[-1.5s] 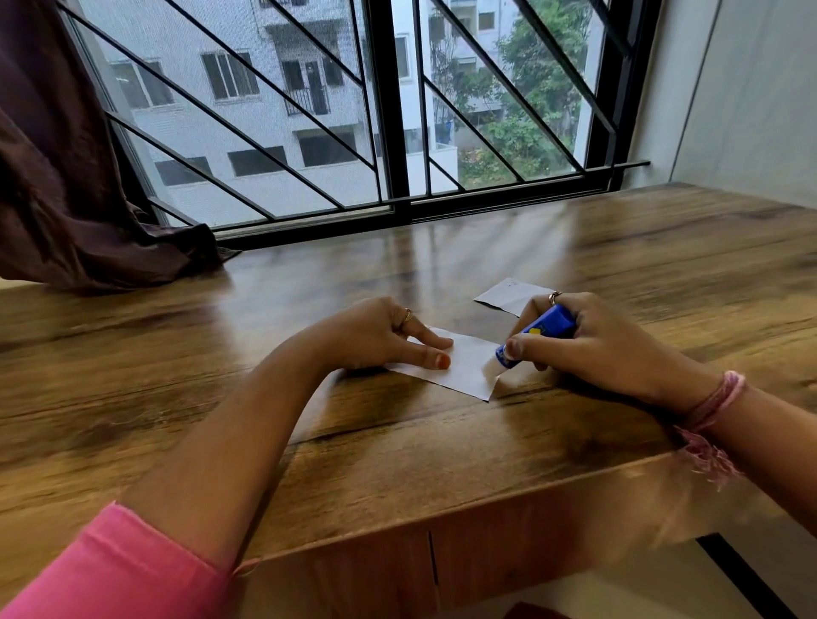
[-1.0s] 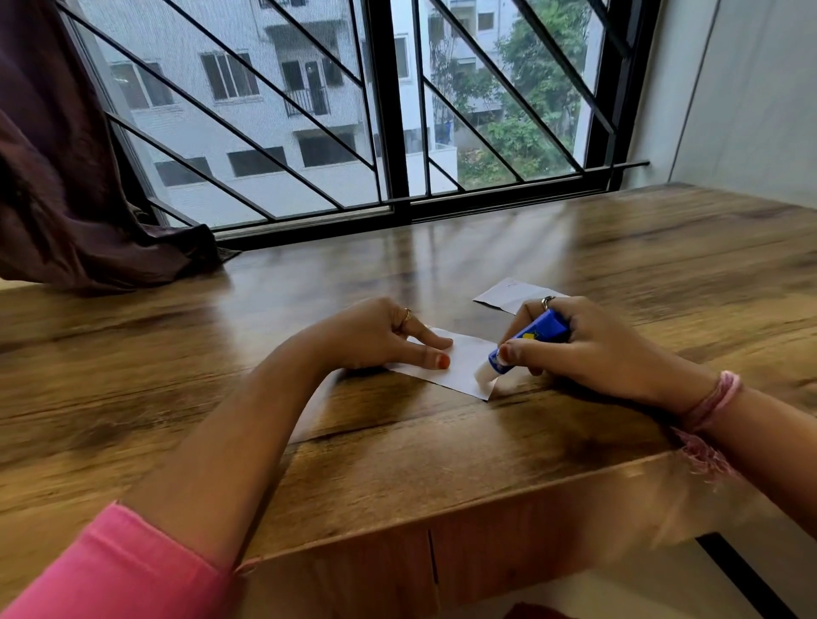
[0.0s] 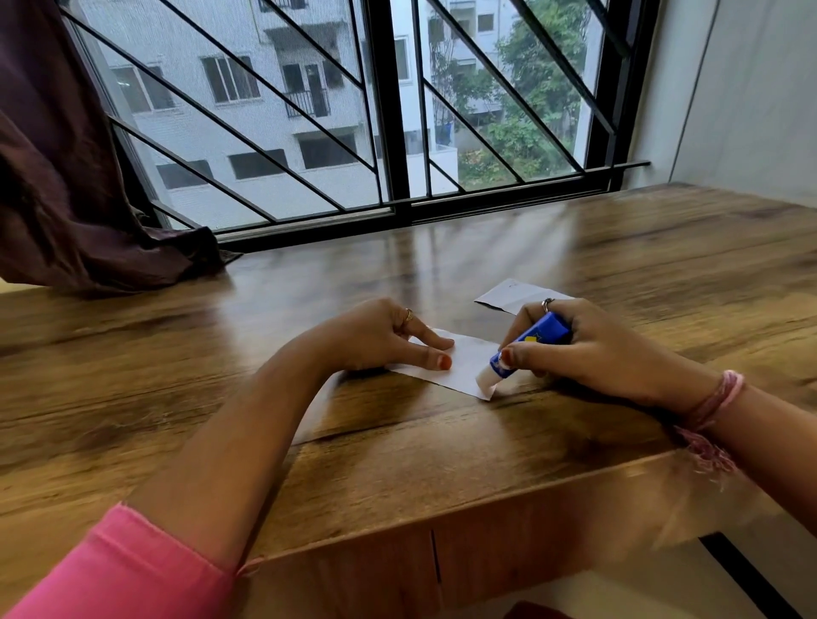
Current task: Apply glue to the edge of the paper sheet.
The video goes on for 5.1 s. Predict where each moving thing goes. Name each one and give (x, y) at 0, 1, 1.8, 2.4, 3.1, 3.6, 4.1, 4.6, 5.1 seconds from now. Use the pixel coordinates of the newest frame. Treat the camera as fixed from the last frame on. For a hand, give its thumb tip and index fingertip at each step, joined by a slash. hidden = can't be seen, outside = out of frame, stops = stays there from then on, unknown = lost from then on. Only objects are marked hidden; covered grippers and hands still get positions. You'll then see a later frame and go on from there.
blue glue stick: (529, 343) (579, 270) (566, 287) (560, 295) (554, 312) (544, 312) (539, 322) stops
left hand: (452, 359)/(456, 347) (447, 336)/(482, 334) (455, 347)/(484, 347) (477, 353)/(467, 363) (473, 368)/(484, 345) (482, 364)/(474, 347) (475, 359)/(469, 342) (474, 357)/(466, 343) (474, 360)/(466, 347)
right hand: (500, 356)/(506, 355) (567, 259)/(558, 265) (550, 279)/(551, 288) (534, 291)/(541, 290) (528, 305)/(540, 312) (519, 312)/(525, 308) (512, 324)/(524, 323) (511, 330)/(522, 330) (506, 336)/(522, 332)

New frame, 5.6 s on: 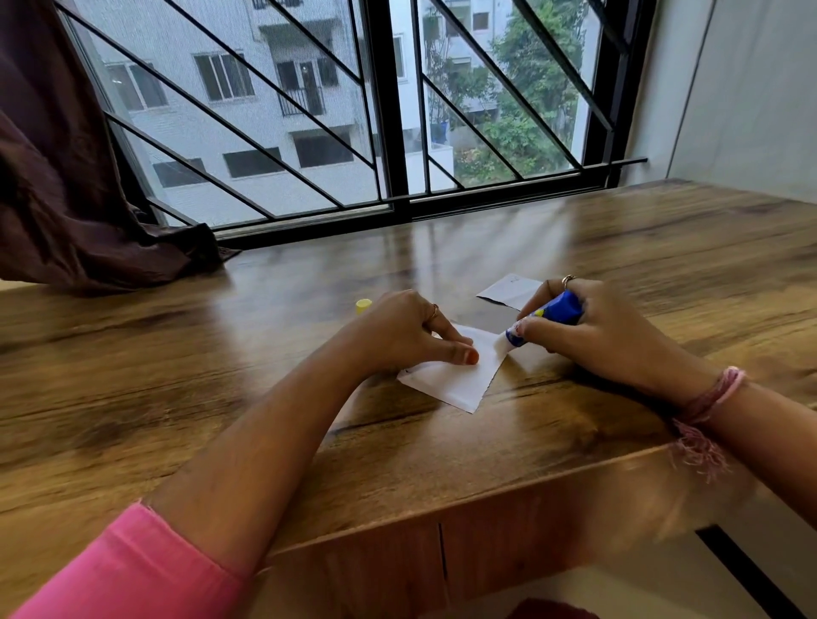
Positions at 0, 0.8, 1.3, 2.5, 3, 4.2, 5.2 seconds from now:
blue glue stick: (540, 320) (538, 326) (535, 332) (529, 343) (525, 353) (523, 362) (523, 361)
right hand: (510, 328)/(523, 327) (510, 333)/(518, 329) (505, 343)/(515, 339) (507, 355)/(503, 349) (507, 367)/(500, 355) (501, 376)/(498, 366) (499, 374)/(497, 364)

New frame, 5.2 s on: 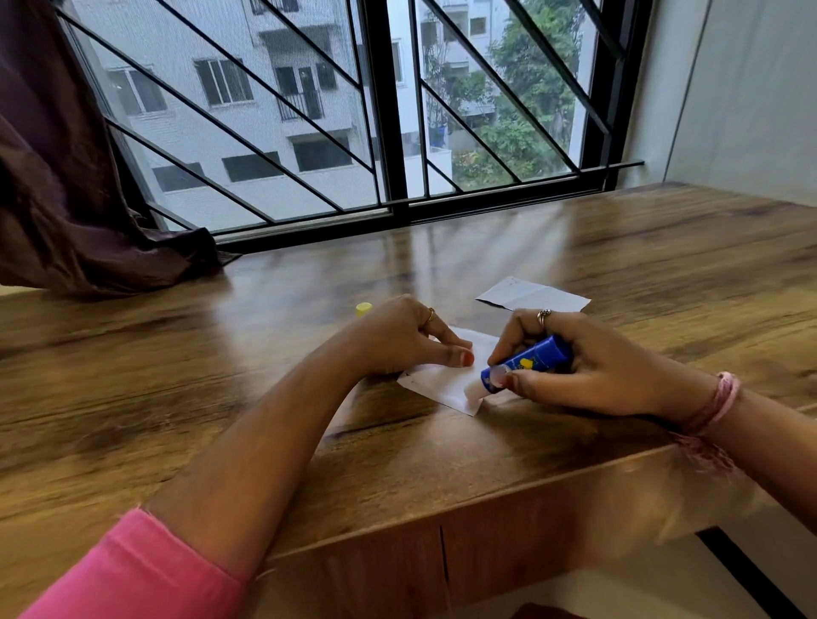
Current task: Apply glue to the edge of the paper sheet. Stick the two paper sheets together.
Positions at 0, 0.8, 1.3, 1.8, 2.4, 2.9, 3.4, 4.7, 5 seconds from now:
blue glue stick: (522, 364) (528, 352) (553, 286) (525, 308) (464, 275) (398, 280) (391, 285) stops
left hand: (472, 352)/(468, 345) (471, 354)/(468, 344) (467, 356)/(471, 345) (435, 308)/(438, 305) (351, 260)/(348, 269) (342, 267)/(337, 276) (344, 271)/(336, 282) (457, 344)/(448, 335) (465, 365)/(455, 349)
right hand: (499, 377)/(497, 367) (505, 363)/(505, 353) (537, 283)/(535, 279) (517, 310)/(523, 297) (464, 286)/(451, 272) (403, 293)/(398, 279) (399, 303)/(390, 284) (513, 285)/(540, 273) (515, 303)/(537, 278)

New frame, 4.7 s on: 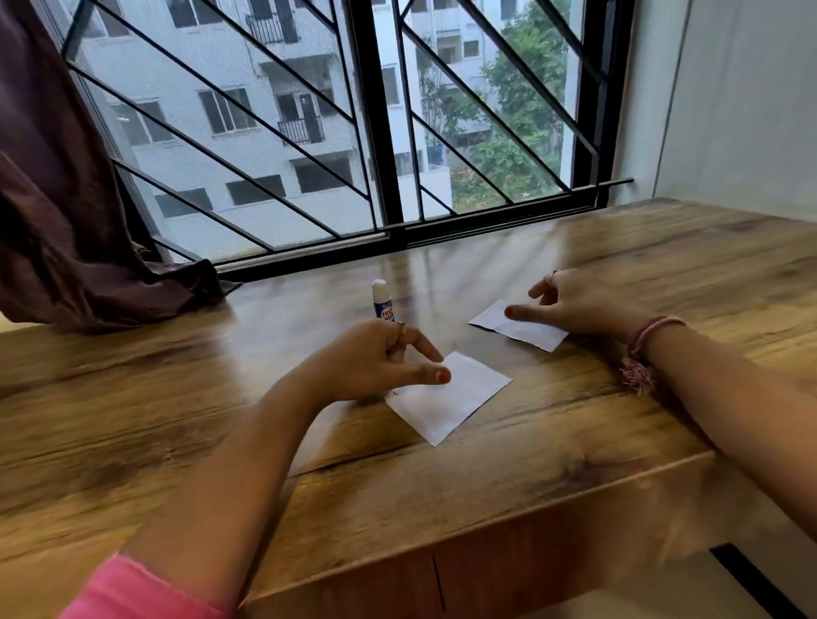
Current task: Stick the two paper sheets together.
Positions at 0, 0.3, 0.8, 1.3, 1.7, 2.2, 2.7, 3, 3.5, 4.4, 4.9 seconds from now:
white paper sheet: (448, 396) (450, 394) (466, 397) (474, 396) (476, 396) (468, 409) stops
white paper sheet: (520, 325) (523, 326) (536, 335) (540, 335) (543, 332) (553, 334) (523, 322) (468, 361) (460, 380) (458, 395) (454, 398)
left hand: (448, 371)/(440, 362) (456, 393)/(447, 375) (452, 394)/(470, 379) (462, 397)/(461, 376) (464, 395)/(470, 374) (410, 368)/(399, 373) (415, 383)/(391, 387) (417, 392)/(392, 387) (415, 393)/(393, 387) (415, 397)/(394, 390) (423, 411)/(392, 392)
right hand: (504, 309)/(531, 295) (507, 326)/(528, 300) (521, 338)/(521, 313) (517, 338)/(533, 318) (523, 344)/(527, 321) (534, 325)/(544, 311) (514, 304)/(501, 300) (465, 335)/(445, 339) (456, 346)/(440, 347) (454, 362)/(439, 360) (450, 364)/(437, 358)

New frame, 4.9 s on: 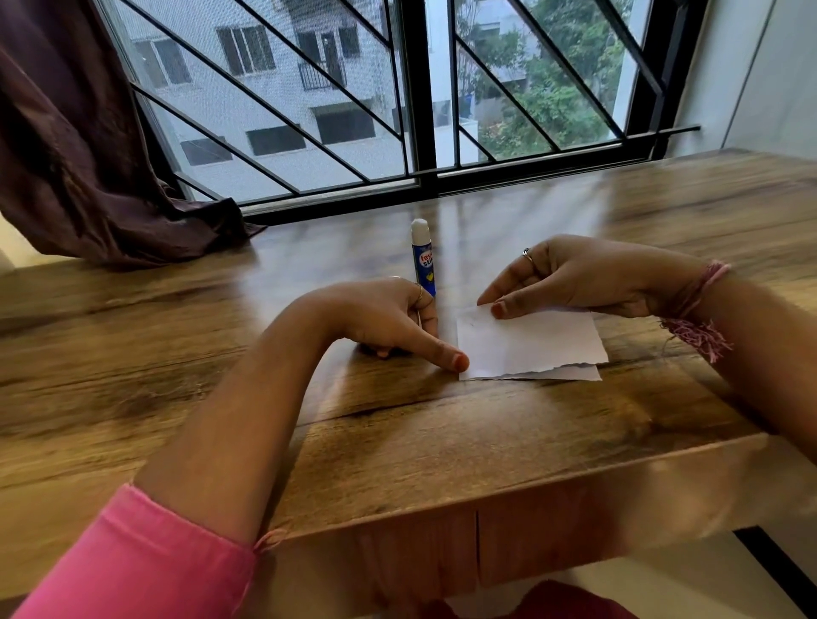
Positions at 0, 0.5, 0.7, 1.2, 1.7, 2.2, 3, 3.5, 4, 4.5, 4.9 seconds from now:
left hand: (467, 361)/(430, 342) (468, 361)/(432, 341) (467, 362)/(431, 342) (467, 362)/(431, 343) (469, 365)/(432, 343) (469, 364)/(432, 344) (468, 365)/(431, 344) (469, 366)/(433, 345) (469, 365)/(436, 344) (469, 366)/(440, 345) (470, 364)/(464, 321)
right hand: (499, 313)/(481, 308) (500, 314)/(481, 309) (501, 313)/(481, 308) (500, 314)/(483, 309) (522, 326)/(486, 300) (518, 309)/(505, 302) (522, 317)/(507, 303) stops

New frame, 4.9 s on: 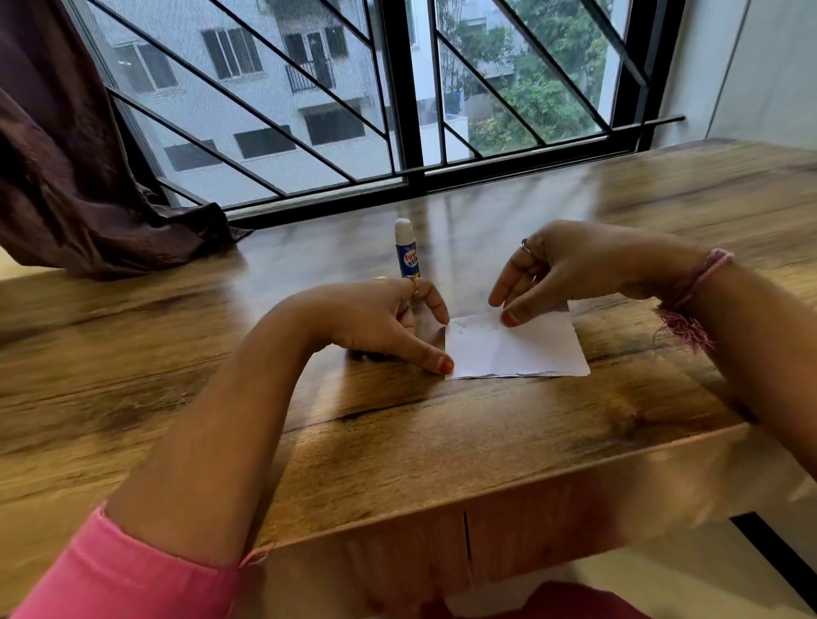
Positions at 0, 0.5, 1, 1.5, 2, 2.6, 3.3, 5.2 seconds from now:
left hand: (455, 364)/(450, 321) (456, 364)/(459, 321) (466, 367)/(461, 323) (466, 365)/(461, 322) (464, 367)/(461, 320) (465, 366)/(461, 320) (465, 367)/(460, 322) (469, 331)/(496, 329)
right hand: (504, 320)/(493, 304) (504, 321)/(493, 305) (507, 323)/(496, 305) (464, 347)/(470, 328) (458, 371)/(463, 355) (483, 372)/(487, 356) (524, 368)/(521, 352) outside

